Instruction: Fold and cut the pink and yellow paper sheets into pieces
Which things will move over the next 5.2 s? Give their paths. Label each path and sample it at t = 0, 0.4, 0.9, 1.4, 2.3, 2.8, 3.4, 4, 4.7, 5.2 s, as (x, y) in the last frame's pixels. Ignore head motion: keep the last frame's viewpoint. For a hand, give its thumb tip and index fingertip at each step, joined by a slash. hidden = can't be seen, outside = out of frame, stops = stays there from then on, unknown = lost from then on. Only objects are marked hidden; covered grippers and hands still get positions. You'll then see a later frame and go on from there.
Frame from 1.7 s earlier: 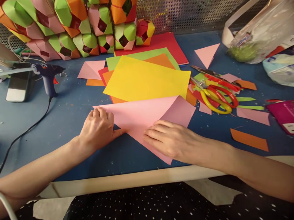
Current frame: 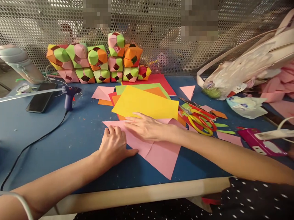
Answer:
large pink paper sheet: (149, 142) (151, 139) (151, 137) (150, 138) (149, 143) (149, 145) (155, 143) stops
left hand: (136, 147)/(119, 136) (136, 147)/(119, 136) (136, 146)/(119, 135) (136, 147)/(119, 134) (138, 152)/(120, 134) (137, 152)/(120, 132) (125, 140)/(115, 129) (104, 123)/(107, 126) (103, 123)/(106, 125) (100, 123)/(104, 126)
right hand: (135, 129)/(124, 125) (183, 126)/(170, 122) (125, 135)/(121, 119) (165, 129)/(166, 112) (112, 129)/(103, 124) (117, 129)/(108, 119) (127, 139)/(119, 123) stops

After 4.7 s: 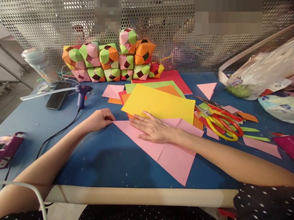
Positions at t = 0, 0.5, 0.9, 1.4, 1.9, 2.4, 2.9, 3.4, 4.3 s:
large pink paper sheet: (165, 144) (165, 145) (166, 145) (166, 145) (167, 144) (168, 142) (165, 140) (160, 138) (157, 135)
left hand: (113, 121)/(115, 123) (110, 121)/(113, 124) (119, 118)/(115, 123) (113, 121)/(115, 120) (123, 125)/(125, 127) (125, 128)/(129, 128) (122, 126)/(125, 128) (131, 131)/(126, 126) (159, 175)/(168, 148)
right hand: (138, 137)/(129, 123) (137, 137)/(128, 123) (138, 136)/(129, 123) (137, 136)/(129, 123) (137, 136)/(129, 123) (137, 136)/(129, 122) (144, 136)/(137, 118) (173, 132)/(170, 114) (170, 125)/(168, 113)

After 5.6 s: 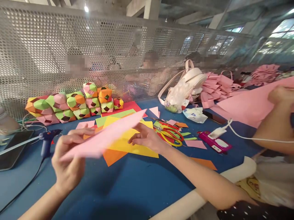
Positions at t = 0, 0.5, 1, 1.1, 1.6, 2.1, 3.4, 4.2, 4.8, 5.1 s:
large pink paper sheet: (107, 136) (129, 158) (117, 145) (120, 143) (123, 122) (111, 113) (137, 123) (123, 162) (126, 158) (133, 157)
left hand: (90, 152)/(87, 146) (112, 157)/(111, 158) (125, 171)/(130, 170) (127, 169)/(131, 165) (97, 122)/(104, 123) (99, 107)/(98, 106) (114, 155)/(120, 154) (99, 159)/(109, 154) (114, 193)/(119, 171) (115, 188)/(121, 170)
right hand: (134, 141)/(129, 124) (142, 132)/(139, 131) (137, 149)/(129, 138) (137, 142)/(131, 133) (142, 123)/(135, 116) (130, 97)/(133, 96) (132, 92)/(121, 94) (122, 152)/(114, 152) (139, 138)/(137, 137) (139, 129)/(138, 126)

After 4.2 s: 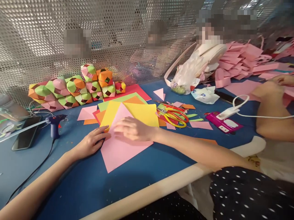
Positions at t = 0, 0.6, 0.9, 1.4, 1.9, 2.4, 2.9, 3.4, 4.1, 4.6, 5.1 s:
large pink paper sheet: (124, 142) (127, 139) (133, 137) (132, 137) (129, 123) (130, 118) stops
left hand: (102, 140)/(111, 136) (116, 167)/(121, 150) (117, 163)/(122, 149) (115, 158)/(121, 144) (109, 141)/(114, 138) (109, 138)/(112, 130) (110, 120)/(108, 123) (112, 122)/(109, 122) (112, 122)/(107, 117) (113, 122)/(106, 115) (113, 122)/(107, 115)
right hand: (122, 133)/(115, 134) (140, 120)/(137, 119) (140, 112)/(139, 109) (152, 134)/(141, 134) (145, 126)/(139, 121) (145, 118)/(144, 120) (142, 117)/(146, 120) (144, 119)/(149, 122) (146, 120)/(142, 117) (147, 120)/(144, 123) (147, 121)/(145, 124)

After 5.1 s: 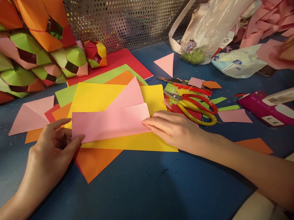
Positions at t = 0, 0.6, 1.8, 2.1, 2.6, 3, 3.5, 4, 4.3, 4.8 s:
left hand: (82, 135)/(68, 121) (83, 136)/(72, 121) (75, 141)/(76, 129) (76, 142)/(79, 133) (83, 142)/(105, 136) (87, 145)/(113, 137) (59, 161)/(81, 145) (128, 183)/(127, 152) (129, 185)/(127, 150) (129, 178)/(127, 150)
right hand: (152, 125)/(145, 127) (155, 125)/(147, 130) (153, 131)/(144, 133) (152, 131)/(144, 132) (153, 129)/(126, 136) (148, 132)/(123, 136) (173, 133)/(156, 130) (128, 171)/(116, 145) (129, 176)/(116, 145) (127, 173)/(119, 143)

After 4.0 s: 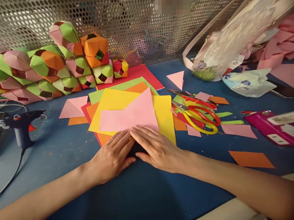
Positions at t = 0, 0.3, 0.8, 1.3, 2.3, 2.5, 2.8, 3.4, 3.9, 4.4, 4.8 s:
large pink paper sheet: (132, 116) (132, 117) (134, 116) (135, 117) (137, 116) (137, 116) (137, 116) (125, 121) (127, 118) stops
yellow paper sheet: (125, 104) (125, 104) (125, 104) (125, 104) (125, 104) (125, 104) (125, 104) (115, 117) (124, 119) stops
large orange paper sheet: (138, 88) (138, 88) (138, 88) (138, 88) (138, 88) (138, 88) (138, 88) (144, 91) (145, 85) stops
utility knife: (186, 95) (186, 95) (186, 95) (186, 95) (186, 95) (186, 95) (186, 95) (186, 95) (187, 94) (220, 71) (194, 92)
left hand: (136, 159)/(138, 139) (137, 161)/(138, 138) (137, 158)/(137, 139) (136, 160)/(134, 138) (127, 149)/(124, 136) (136, 159)/(139, 140) (127, 149)/(124, 135) (114, 137)/(111, 139) (118, 140)/(119, 125) stops
right hand: (137, 153)/(130, 133) (136, 157)/(131, 133) (136, 154)/(132, 132) (137, 157)/(136, 134) (142, 152)/(140, 130) (136, 164)/(132, 136) (139, 163)/(134, 136) (147, 138)/(138, 123) (188, 94)/(184, 94) (218, 69)/(219, 69) (190, 81)/(189, 87)

